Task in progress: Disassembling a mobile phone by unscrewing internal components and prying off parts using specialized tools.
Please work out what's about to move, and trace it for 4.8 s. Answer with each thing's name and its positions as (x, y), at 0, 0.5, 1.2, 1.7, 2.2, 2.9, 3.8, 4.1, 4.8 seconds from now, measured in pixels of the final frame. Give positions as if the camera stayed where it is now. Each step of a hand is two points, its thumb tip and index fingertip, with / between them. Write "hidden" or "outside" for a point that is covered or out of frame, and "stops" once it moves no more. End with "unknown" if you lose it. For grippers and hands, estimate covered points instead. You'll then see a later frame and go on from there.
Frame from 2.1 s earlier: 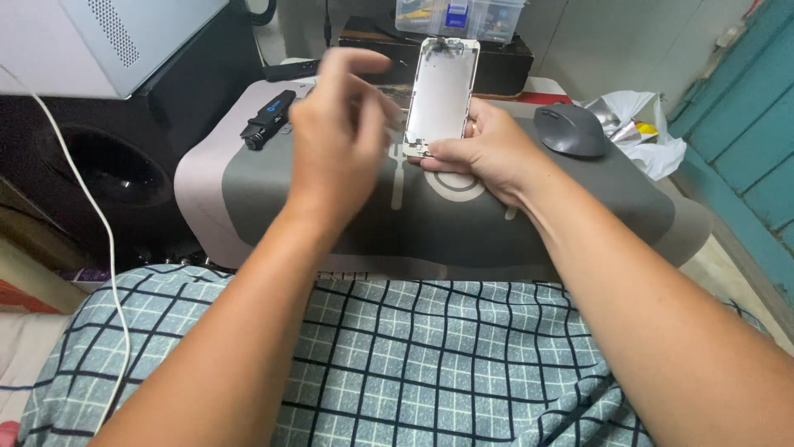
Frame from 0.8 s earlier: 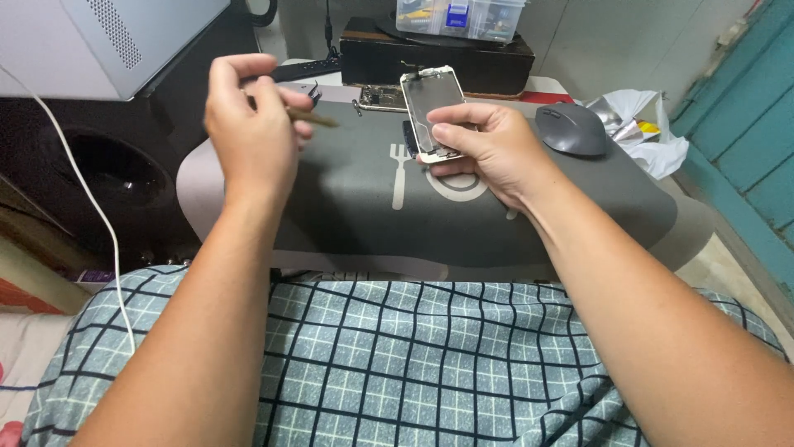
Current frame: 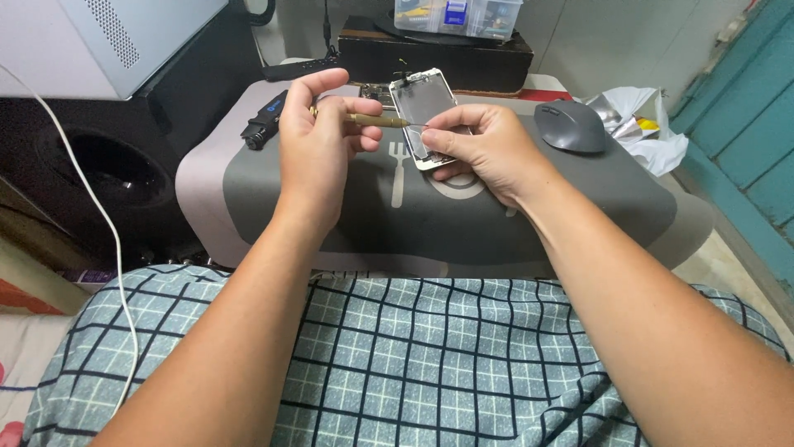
white-framed phone screen assembly: (429, 117) (429, 116) (428, 117) (428, 119) (427, 117) (428, 118) (480, 96) (492, 97) (490, 96)
gold precision screwdriver: (367, 119) (367, 120) (367, 122) (368, 122) (368, 123) (368, 124) (373, 122) (398, 130) (408, 138)
left hand: (339, 103)/(342, 76) (339, 102)/(344, 75) (337, 105)/(341, 77) (338, 104)/(342, 77) (339, 104)/(343, 76) (340, 105)/(344, 80) (350, 104)/(349, 77) (376, 111)/(379, 90) (390, 120)/(397, 96)
right hand: (427, 135)/(426, 133) (428, 135)/(426, 134) (429, 137)/(426, 134) (427, 139)/(426, 136) (427, 141)/(426, 136) (425, 144)/(423, 132) (477, 121)/(465, 78) (503, 74)/(469, 70) (497, 76)/(466, 70)

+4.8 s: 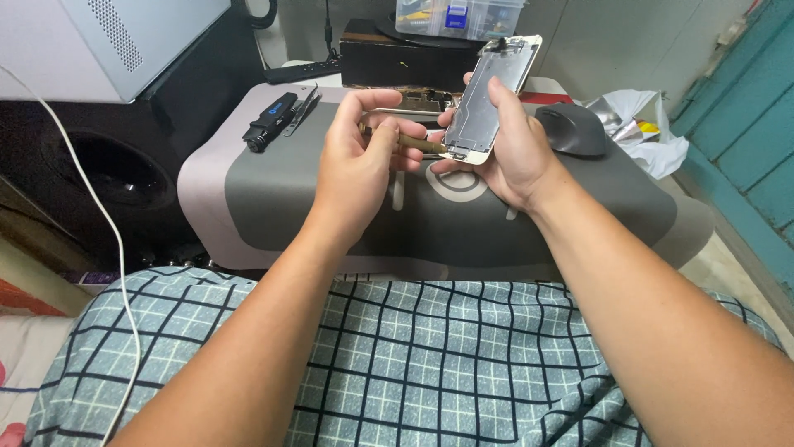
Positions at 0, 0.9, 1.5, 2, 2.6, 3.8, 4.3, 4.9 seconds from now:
left hand: (390, 123)/(397, 98) (400, 128)/(412, 104) (397, 138)/(416, 124) (404, 129)/(416, 121) (406, 122)/(418, 132) (407, 147)/(421, 122) (419, 136)/(419, 132) (425, 138)/(423, 134)
right hand: (497, 79)/(466, 73) (484, 85)/(458, 79) (479, 91)/(455, 80) (479, 89)/(454, 81) (477, 90)/(454, 81) (478, 90)/(455, 79) (505, 68)/(449, 80) (510, 70)/(456, 78)

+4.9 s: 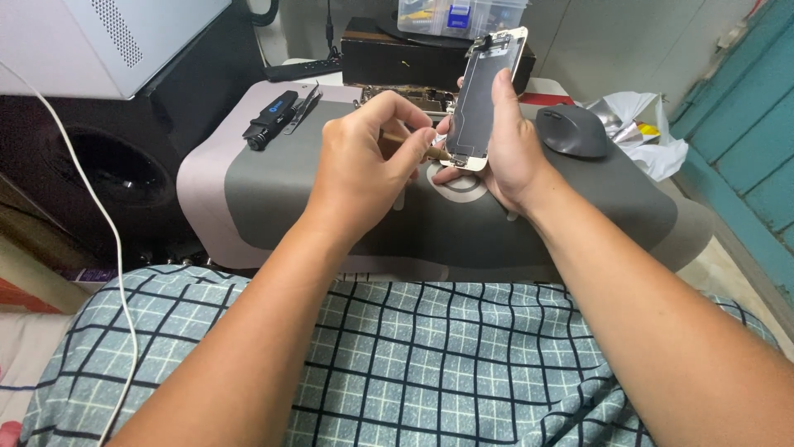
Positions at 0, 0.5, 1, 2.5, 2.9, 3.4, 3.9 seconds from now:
white-framed phone screen assembly: (483, 99) (484, 99) (483, 98) (434, 91) (432, 91) stops
gold precision screwdriver: (407, 144) (406, 144) (408, 145) (323, 104) (324, 108) (330, 117) (354, 75)
black phone with white label: (439, 140) (439, 140) (439, 140) (439, 140) (439, 140) (439, 140) (458, 152)
left hand: (426, 137)/(424, 134) (413, 145)/(428, 120) (421, 130)/(420, 134) (289, 94)/(298, 77) (296, 98)/(306, 80) (309, 89)/(294, 67) (370, 90)/(374, 103)
right hand: (511, 70)/(457, 78) (512, 69)/(458, 79) (511, 70)/(457, 78) (466, 95)/(460, 84) (466, 88)/(469, 81) (477, 116)/(481, 110) (477, 146)/(469, 130)

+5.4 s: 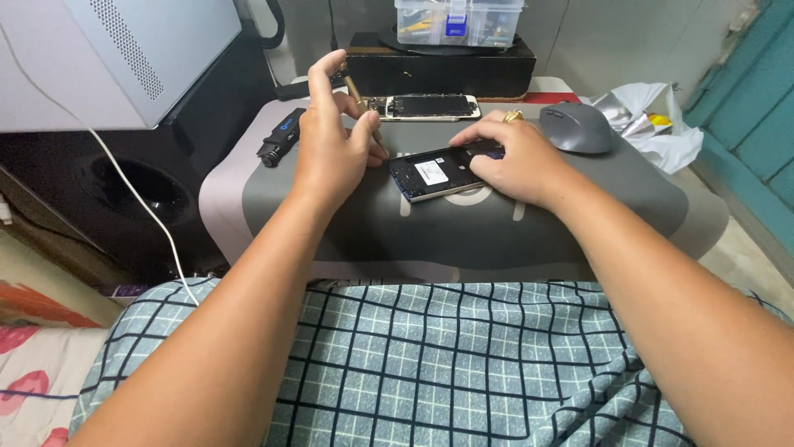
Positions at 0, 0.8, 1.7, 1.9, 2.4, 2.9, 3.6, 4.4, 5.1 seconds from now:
gold precision screwdriver: (360, 103) (361, 100) (378, 84) (377, 83) (374, 85) (372, 85) (371, 85) (366, 85) (310, 79)
black phone with white label: (450, 169) (448, 168) (442, 160) stops
left hand: (370, 116)/(337, 49) (370, 113)/(341, 44) (381, 114)/(374, 29) (378, 112)/(372, 33) (369, 118)/(367, 29) (374, 115)/(365, 30) (372, 112)/(365, 33) (369, 114)/(343, 24) (333, 87)/(320, 80)
right hand: (484, 163)/(458, 148) (448, 197)/(444, 144) (440, 184)/(449, 137) (435, 184)/(448, 144) (432, 183)/(440, 142) (437, 152)/(441, 141) (441, 158)/(444, 144) (435, 187)/(438, 145) (432, 183)/(440, 141)

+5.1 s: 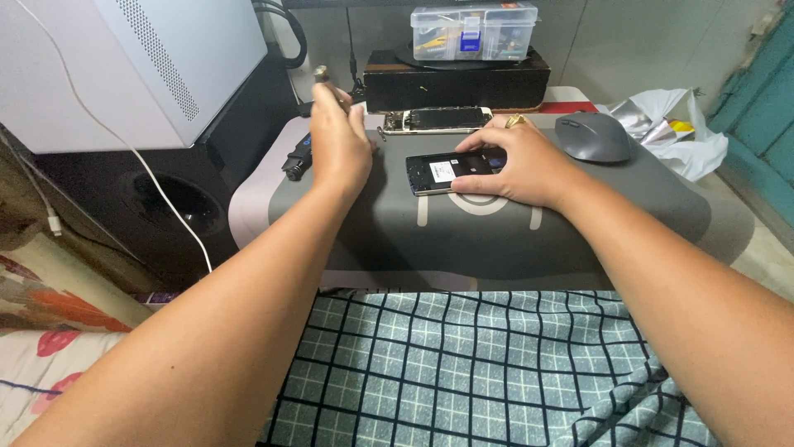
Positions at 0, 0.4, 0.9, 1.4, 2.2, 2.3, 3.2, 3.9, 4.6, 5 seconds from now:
gold precision screwdriver: (339, 99) (373, 109) (380, 112) (394, 108) (403, 105) (403, 105) (402, 105) (370, 98) (328, 103) (384, 110)
left hand: (359, 105)/(348, 99) (389, 119)/(365, 82) (396, 129)/(361, 63) (394, 133)/(382, 56) (403, 131)/(400, 57) (403, 131)/(400, 57) (402, 128)/(399, 54) (379, 119)/(369, 69) (337, 109)/(326, 93) (398, 126)/(364, 68)

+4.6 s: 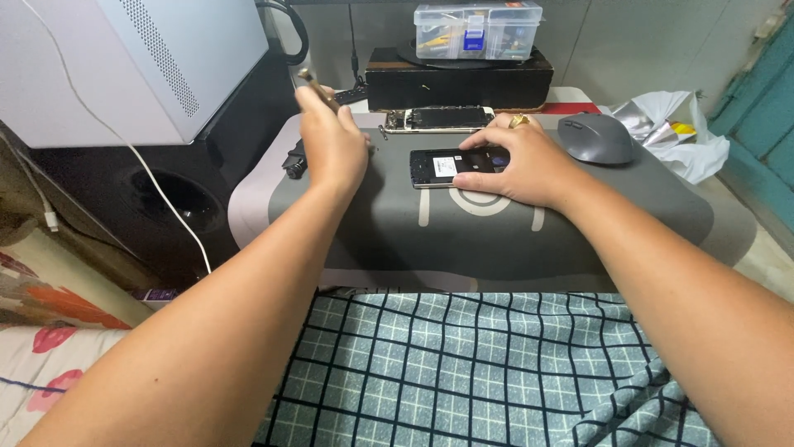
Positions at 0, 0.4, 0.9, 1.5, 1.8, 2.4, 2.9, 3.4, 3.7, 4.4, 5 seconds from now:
gold precision screwdriver: (330, 102) (387, 110) (377, 120) (386, 116) (400, 116) (392, 111) (392, 113) (368, 117) (326, 117) (324, 116) (310, 121)
left hand: (339, 108)/(329, 92) (401, 126)/(368, 67) (388, 132)/(358, 69) (395, 132)/(373, 61) (409, 136)/(396, 58) (397, 132)/(382, 61) (393, 128)/(378, 61) (382, 121)/(334, 69) (334, 117)/(328, 110) (332, 116)/(325, 113) (314, 113)/(306, 114)

